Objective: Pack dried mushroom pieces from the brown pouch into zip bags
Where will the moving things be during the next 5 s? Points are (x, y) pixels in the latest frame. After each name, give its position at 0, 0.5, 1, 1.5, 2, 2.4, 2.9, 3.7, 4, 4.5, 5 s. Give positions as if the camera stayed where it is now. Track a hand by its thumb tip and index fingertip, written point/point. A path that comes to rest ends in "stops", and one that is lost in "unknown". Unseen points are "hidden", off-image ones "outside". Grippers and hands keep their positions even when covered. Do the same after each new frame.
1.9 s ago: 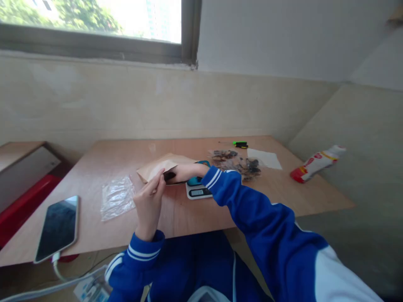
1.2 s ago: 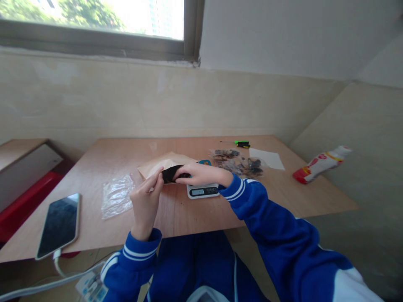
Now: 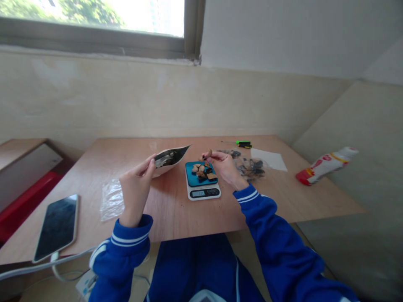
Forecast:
brown paper pouch with red label: (166, 161) (165, 159) (166, 160) (167, 162) (169, 163) (169, 163) (169, 163) (168, 163) (160, 157) (149, 147) (150, 146)
clear zip bag: (111, 200) (111, 200) (111, 200) (111, 200) (111, 200) (111, 200) (111, 200) (111, 200) (111, 200) (122, 196) (127, 194)
handful of dried mushroom pieces: (207, 157) (198, 171) (202, 172) stops
left hand: (154, 161)/(155, 155) (152, 159)/(153, 154) (153, 161)/(155, 155) (154, 163)/(155, 158) (156, 164)/(158, 158) (156, 165)/(157, 159) (155, 166)/(158, 160) (155, 166)/(157, 159) (146, 153)/(148, 151) (115, 127)/(134, 141) (126, 182)/(117, 181)
right hand: (205, 159)/(204, 156) (190, 180)/(188, 182) (192, 160)/(191, 160) (204, 157)/(195, 157) (213, 178)/(212, 179) (212, 177)/(209, 176) (215, 172)/(213, 173) (215, 167)/(211, 168) (215, 169)/(210, 170) (234, 187)/(228, 186) (244, 199)/(238, 196)

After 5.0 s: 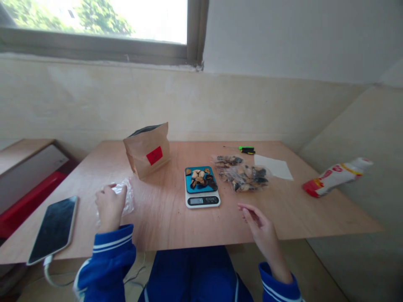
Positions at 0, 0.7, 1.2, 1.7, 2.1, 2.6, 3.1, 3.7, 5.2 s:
clear zip bag: (123, 198) (134, 206) (184, 200) (179, 194) (175, 193) (177, 190) (176, 187) (159, 188) (161, 191)
handful of dried mushroom pieces: (201, 180) (201, 180) (201, 180) (201, 180) (198, 176) (199, 163) (178, 171) (155, 187) (158, 190)
left hand: (123, 186)/(115, 185) (133, 198)/(132, 202) (174, 209)/(174, 217) (166, 188)/(163, 199) (163, 187)/(161, 197) (168, 184)/(167, 190) (167, 182)/(167, 188) (145, 187)/(145, 193) (148, 189)/(150, 193)
right hand: (243, 210)/(238, 207) (231, 209)/(224, 207) (196, 199)/(195, 200) (194, 185)/(196, 169) (198, 178)/(194, 173) (200, 159)/(196, 157) (166, 174)/(168, 160) (188, 176)/(184, 175) (198, 170)/(197, 163)

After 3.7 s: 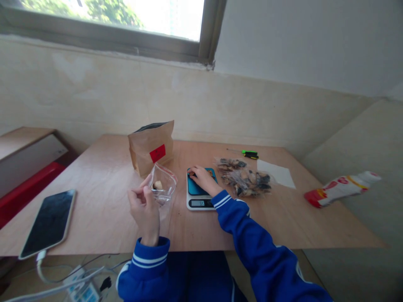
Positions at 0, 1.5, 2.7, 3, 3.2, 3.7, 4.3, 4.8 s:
clear zip bag: (161, 188) (163, 191) (146, 195) (149, 197) (151, 197) (165, 194) (200, 208) (202, 215)
handful of dried mushroom pieces: (159, 187) (160, 194) (138, 203) (138, 206) (140, 208) (157, 213) (212, 248) (222, 272)
single dried mushroom piece: hidden hidden (165, 192) (170, 179) (173, 170) hidden hidden hidden
left hand: (148, 186)/(147, 193) (151, 189)/(151, 193) (129, 195)/(128, 202) (133, 196)/(133, 202) (137, 195)/(137, 202) (151, 195)/(151, 201) (173, 199)/(173, 192) (173, 199)/(172, 201)
right hand: (190, 176)/(186, 175) (201, 172)/(200, 164) (169, 189)/(166, 186) (165, 194)/(164, 193) (173, 173)/(172, 171) (168, 214)/(182, 177) (222, 202)/(217, 199) (232, 202)/(221, 200)

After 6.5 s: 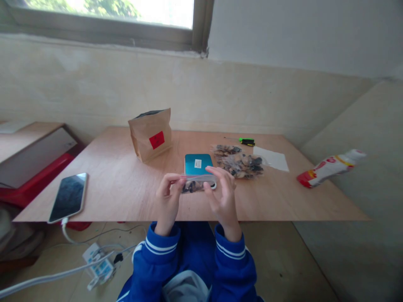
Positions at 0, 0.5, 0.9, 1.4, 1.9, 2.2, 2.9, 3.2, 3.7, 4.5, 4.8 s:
clear zip bag: (195, 184) (199, 191) (195, 190) (198, 191) (195, 191) stops
handful of dried mushroom pieces: (194, 186) (199, 194) (195, 193) (199, 195) (195, 194) (197, 194) (194, 195) stops
left hand: (182, 179)/(183, 181) (192, 187)/(194, 188) (192, 185)/(192, 185) (196, 188)/(196, 188) (184, 185)/(184, 186) (192, 188)/(191, 187) (178, 186)/(178, 185) (181, 186)/(181, 186) (184, 187)/(184, 188) (185, 187)/(185, 187) (188, 188)/(187, 188)
right hand: (207, 182)/(206, 171) (208, 182)/(204, 189) (199, 185)/(198, 184) (205, 182)/(200, 190) (202, 182)/(200, 189) (204, 182)/(199, 190) (206, 185)/(204, 190) (207, 185)/(205, 185) (203, 186)/(202, 190) (198, 188)/(197, 190) (203, 185)/(199, 192)

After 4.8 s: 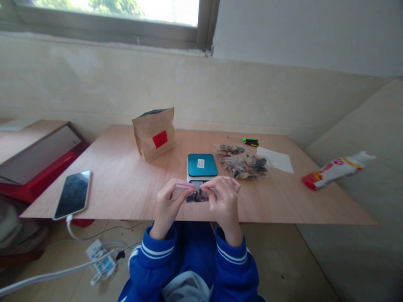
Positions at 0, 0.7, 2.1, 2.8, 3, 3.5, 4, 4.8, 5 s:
left hand: (191, 188)/(191, 188) (191, 188)/(191, 189) (174, 178)/(176, 184) (180, 182)/(180, 183) (180, 183)/(180, 183) (179, 184)/(179, 184) (187, 186)/(184, 186) (187, 187)/(184, 187) (189, 189)/(188, 186)
right hand: (206, 185)/(203, 192) (202, 187)/(200, 191) (213, 177)/(212, 180) (211, 186)/(207, 183) (208, 186)/(207, 187) (206, 183)/(207, 186) (205, 184)/(203, 183) (202, 187)/(199, 182) (199, 187)/(199, 188)

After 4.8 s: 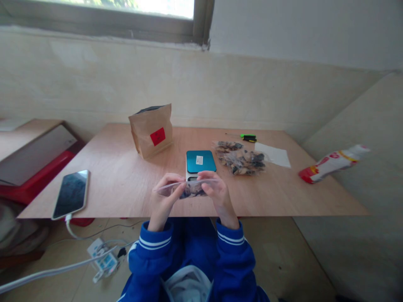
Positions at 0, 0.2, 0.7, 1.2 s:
right hand: (200, 183)/(198, 178) (198, 184)/(198, 184) (196, 180)/(197, 182) (192, 183)/(191, 183)

